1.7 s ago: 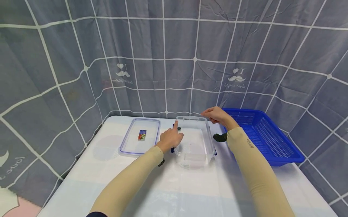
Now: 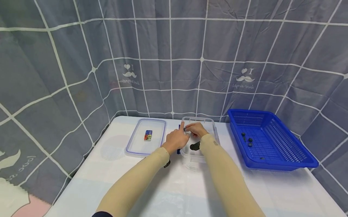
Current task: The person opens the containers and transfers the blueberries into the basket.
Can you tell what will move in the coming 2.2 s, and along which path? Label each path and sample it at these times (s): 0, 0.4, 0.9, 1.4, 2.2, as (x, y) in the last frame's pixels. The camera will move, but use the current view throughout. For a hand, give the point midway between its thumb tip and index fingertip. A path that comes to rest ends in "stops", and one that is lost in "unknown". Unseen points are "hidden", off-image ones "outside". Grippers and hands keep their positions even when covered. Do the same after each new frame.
dark blueberry: (185, 130) (186, 128) (188, 127) (190, 125) (209, 121)
right hand: (184, 129) (183, 130) (183, 130) (189, 126) (208, 121)

